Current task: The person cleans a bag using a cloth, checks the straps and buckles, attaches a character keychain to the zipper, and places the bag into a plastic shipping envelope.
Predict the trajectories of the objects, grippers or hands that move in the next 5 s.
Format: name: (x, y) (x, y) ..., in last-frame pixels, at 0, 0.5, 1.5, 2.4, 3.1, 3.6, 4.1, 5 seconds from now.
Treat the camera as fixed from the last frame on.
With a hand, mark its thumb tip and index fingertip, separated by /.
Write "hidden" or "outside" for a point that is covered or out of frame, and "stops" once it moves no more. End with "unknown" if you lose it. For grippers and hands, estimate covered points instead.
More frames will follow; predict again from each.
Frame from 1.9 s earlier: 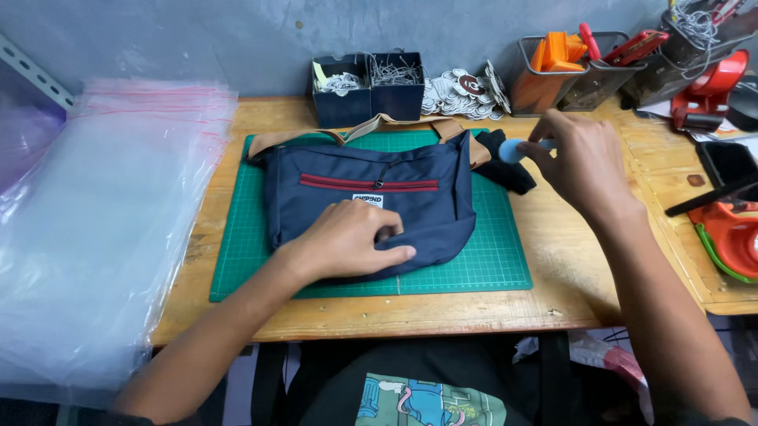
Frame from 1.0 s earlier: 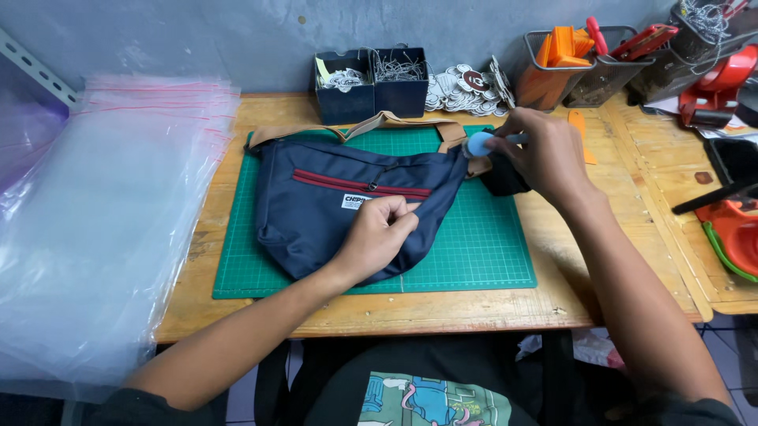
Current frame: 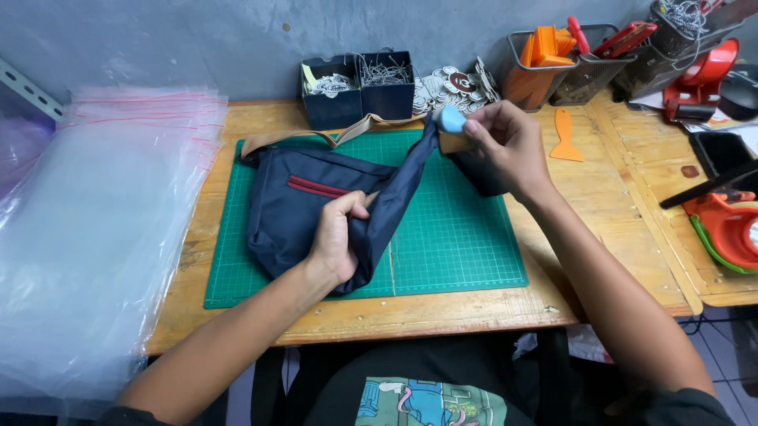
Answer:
navy bag with red zipper and tan strap: (338, 207) (338, 207) (357, 206) (358, 206) (356, 204) (352, 206) stops
small light blue brush: (458, 122) (412, 225) (411, 225) (431, 231) (365, 232) (337, 226) (269, 210) (347, 232)
left hand: (367, 212)/(376, 208) (380, 205)/(371, 209) (389, 222)/(387, 243) (337, 279)/(332, 251) (306, 272)/(310, 254) (300, 261)/(297, 278) (343, 301)/(324, 258) (299, 282)/(314, 270)
right hand: (461, 124)/(467, 119) (410, 233)/(412, 213) (410, 227)/(417, 217) (434, 235)/(436, 226) (366, 230)/(369, 220) (341, 225)/(344, 219) (279, 201)/(274, 203) (356, 225)/(350, 227)

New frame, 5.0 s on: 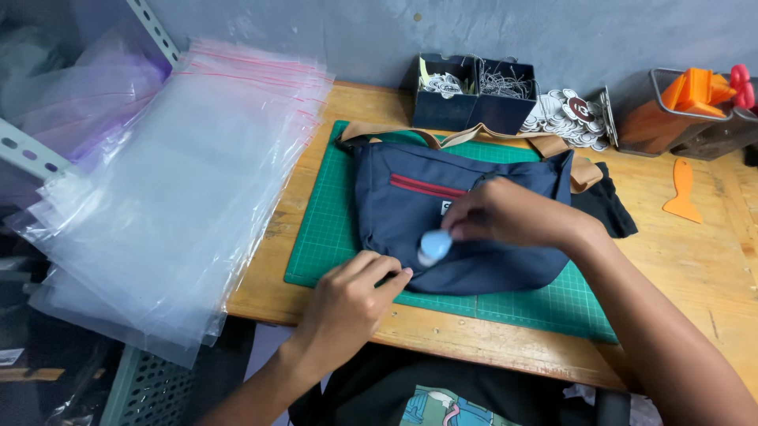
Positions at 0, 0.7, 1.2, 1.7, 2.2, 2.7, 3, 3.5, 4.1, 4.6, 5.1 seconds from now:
navy bag with red zipper and tan strap: (459, 217) (458, 215) (461, 217) (470, 221) (463, 220) (460, 226) (462, 229) (463, 229) (461, 228) (463, 232) (466, 232)
small light blue brush: (441, 240) (377, 213) (450, 221) (465, 170) (453, 215) (434, 166) (496, 191) (403, 169) (415, 177) (535, 201) (476, 174)
left hand: (390, 282)/(408, 274) (396, 286)/(408, 276) (398, 281)/(406, 279) (408, 286)/(417, 272) (395, 135)/(370, 154) (389, 152)/(392, 134) (383, 137)/(369, 144) (382, 147)/(386, 130) (393, 181)/(391, 142) (434, 218)/(444, 181) (410, 205)/(435, 186)
right hand: (452, 236)/(444, 236) (386, 208)/(381, 207) (464, 219)/(465, 223) (474, 176)/(478, 170) (465, 212)/(469, 214) (448, 170)/(449, 161) (511, 194)/(509, 188) (419, 172)/(421, 169) (427, 175)/(429, 176) (549, 196)/(549, 192) (492, 189)/(489, 181)

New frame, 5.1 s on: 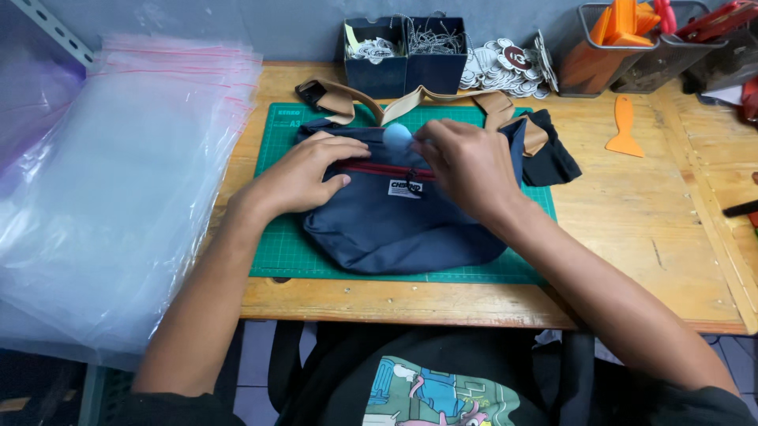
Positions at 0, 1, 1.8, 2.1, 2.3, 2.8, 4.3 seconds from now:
small light blue brush: (404, 138) (417, 163) (391, 169) (358, 125) (329, 190) (380, 131) (391, 98)
left hand: (346, 180)/(370, 157) (365, 185)/(362, 185) (328, 182)/(339, 153) (305, 189)/(327, 145) (295, 183)/(322, 136) (322, 201)/(332, 136) (322, 197)/(302, 97)
right hand: (422, 151)/(418, 144) (430, 162)/(429, 156) (410, 177)/(401, 166) (375, 139)/(367, 135) (350, 190)/(339, 180) (404, 134)/(394, 126) (412, 112)/(395, 105)

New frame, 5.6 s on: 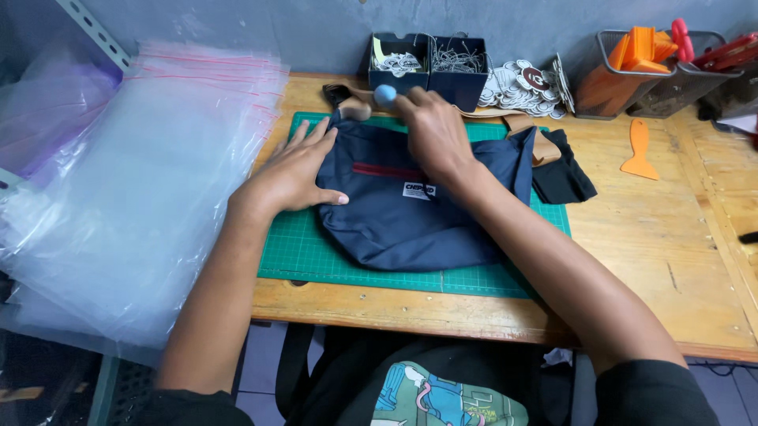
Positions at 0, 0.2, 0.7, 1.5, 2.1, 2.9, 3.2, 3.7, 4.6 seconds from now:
navy bag with red zipper and tan strap: (422, 198) (423, 198) (423, 199) (422, 199) (424, 202) (445, 183) (472, 90) (415, 91) (441, 209)
small light blue brush: (388, 96) (365, 130) (399, 102) (392, 98) (475, 121) (589, 91) (576, 81) (487, 173) (476, 157)
left hand: (341, 204)/(333, 133) (341, 204)/(334, 132) (340, 203)/(337, 139) (342, 201)/(328, 152) (361, 200)/(374, 133) (511, 223)/(506, 204) (424, 96)/(426, 80) (344, 106)/(364, 79) (344, 167)/(336, 162)
right hand: (409, 118)/(397, 113) (390, 137)/(380, 127) (414, 115)/(404, 115) (411, 111)/(404, 114) (494, 124)/(488, 116) (608, 91)/(604, 97) (597, 81)/(561, 104) (477, 152)/(463, 158) (504, 154)/(491, 148)

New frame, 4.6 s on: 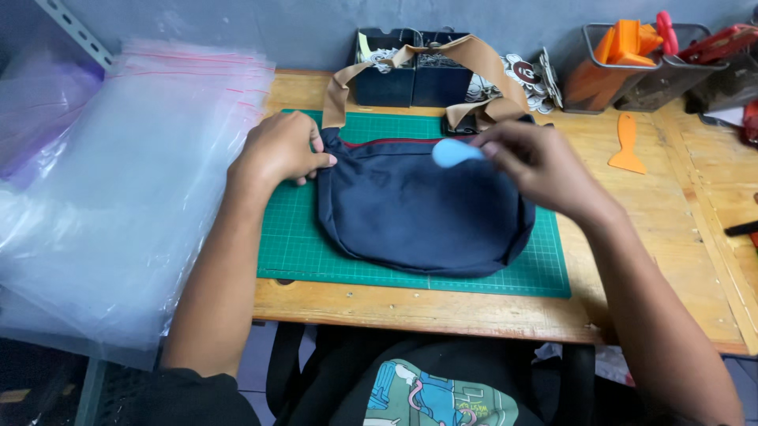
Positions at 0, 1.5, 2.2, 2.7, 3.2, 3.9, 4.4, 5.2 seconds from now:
small light blue brush: (459, 153) (429, 124) (480, 217) (487, 222) (494, 233) (463, 183) (481, 183) (394, 262)
left hand: (328, 165)/(320, 160) (339, 205)/(329, 152) (393, 236)/(398, 177) (393, 233)/(397, 176) (395, 232)/(395, 178) (362, 233)/(358, 162) (360, 235)/(359, 155) (341, 185)/(354, 158)
right hand: (487, 149)/(474, 144) (445, 123)/(443, 121) (497, 206)/(501, 213) (503, 211)/(504, 214) (509, 222)/(510, 223) (478, 179)/(477, 175) (498, 171)/(517, 187) (407, 248)/(413, 253)

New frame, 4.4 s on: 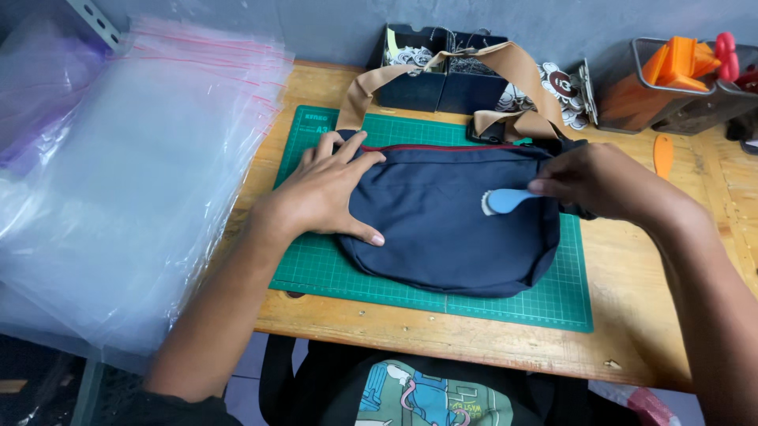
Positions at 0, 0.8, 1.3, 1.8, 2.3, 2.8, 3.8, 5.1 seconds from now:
navy bag with red zipper and tan strap: (450, 218) (450, 217) (444, 216) (441, 215) stops
small light blue brush: (512, 199) (415, 280) (401, 223) (423, 148) (366, 144) (409, 227) (448, 142) (419, 150)
left hand: (380, 246)/(383, 159) (363, 191)/(377, 163) (341, 173)/(324, 177) (330, 170)/(317, 183) (324, 165)/(316, 184) (364, 195)/(364, 175) (398, 209)/(397, 183) (409, 201)/(418, 173)
right hand: (532, 189)/(551, 207) (431, 266)/(436, 272) (421, 211)/(418, 208) (445, 142)/(447, 138) (382, 137)/(387, 135) (430, 211)/(427, 216) (452, 173)/(456, 145) (428, 195)/(432, 152)

